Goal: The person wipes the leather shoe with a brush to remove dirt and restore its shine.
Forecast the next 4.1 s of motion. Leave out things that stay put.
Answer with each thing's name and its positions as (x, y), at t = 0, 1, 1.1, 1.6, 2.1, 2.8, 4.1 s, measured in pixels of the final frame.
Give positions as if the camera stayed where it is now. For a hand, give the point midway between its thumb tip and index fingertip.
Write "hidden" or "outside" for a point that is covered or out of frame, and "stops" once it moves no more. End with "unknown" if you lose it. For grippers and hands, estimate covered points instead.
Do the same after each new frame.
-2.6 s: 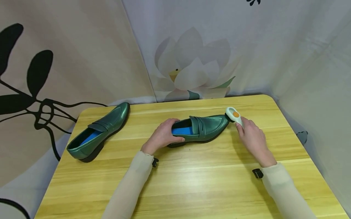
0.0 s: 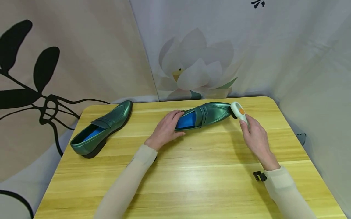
green leather loafer: (202, 117) (202, 122) (202, 122) (205, 123) stops
white shoe brush with orange button: (242, 114) (245, 119) (245, 119) (257, 119) (246, 116) (252, 121) (225, 116)
left hand: (181, 123) (174, 121) (175, 123) (179, 124) (181, 129) stops
right hand: (240, 118) (243, 123) (242, 124) (254, 123) (243, 121) (250, 125) (224, 120)

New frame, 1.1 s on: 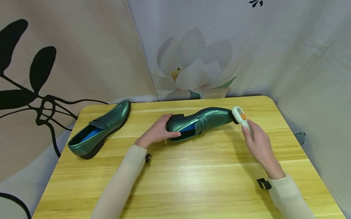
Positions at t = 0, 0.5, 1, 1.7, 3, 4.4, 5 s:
white shoe brush with orange button: (243, 119) (255, 118) (245, 116) (251, 120) (224, 116) (221, 112) (193, 119)
left hand: (173, 123) (178, 124) (180, 129) stops
right hand: (241, 123) (253, 122) (241, 120) (248, 124) (223, 120) (221, 113) (193, 119)

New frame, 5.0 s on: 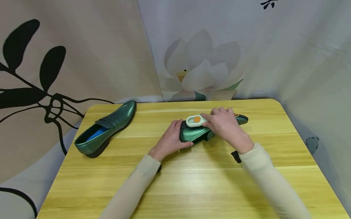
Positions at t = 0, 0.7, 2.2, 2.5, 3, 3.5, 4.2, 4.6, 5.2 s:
white shoe brush with orange button: (199, 120) (205, 120) (195, 138) (208, 129) (207, 132) (194, 134) (226, 117) (208, 122) (202, 122)
right hand: (198, 120) (204, 122) (196, 138) (205, 131) (205, 133) (194, 134) (224, 120) (206, 124) (201, 124)

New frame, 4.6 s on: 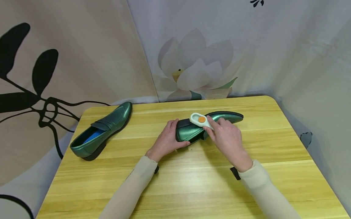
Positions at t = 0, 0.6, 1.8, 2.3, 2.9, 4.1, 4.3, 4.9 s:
white shoe brush with orange button: (203, 121) (197, 121) (245, 115) (224, 115) (236, 115) (258, 120) (253, 117) (215, 121)
right hand: (201, 123) (197, 123) (242, 118) (223, 117) (234, 118) (257, 122) (253, 120) (215, 123)

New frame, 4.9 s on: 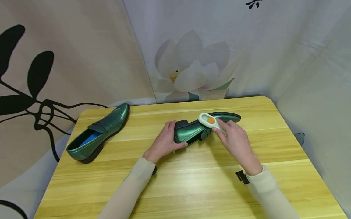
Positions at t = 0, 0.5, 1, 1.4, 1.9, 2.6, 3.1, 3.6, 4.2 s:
white shoe brush with orange button: (212, 122) (246, 118) (255, 122) (248, 119) (219, 127) (223, 126) (246, 126) (249, 119) (233, 114)
right hand: (213, 124) (243, 120) (255, 125) (247, 121) (220, 128) (223, 128) (244, 128) (246, 122) (231, 117)

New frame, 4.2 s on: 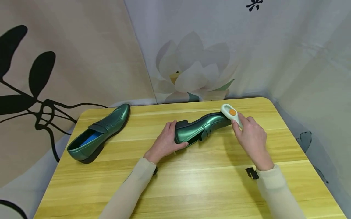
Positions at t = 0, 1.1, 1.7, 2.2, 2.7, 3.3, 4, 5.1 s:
white shoe brush with orange button: (234, 115) (208, 124) (196, 134) (223, 126) (203, 132) (232, 122) (245, 120) (240, 119)
left hand: (179, 131) (180, 132) (186, 133) (186, 133) (186, 134) (184, 133) stops
right hand: (231, 118) (207, 127) (197, 136) (221, 130) (203, 135) (230, 125) (243, 124) (239, 122)

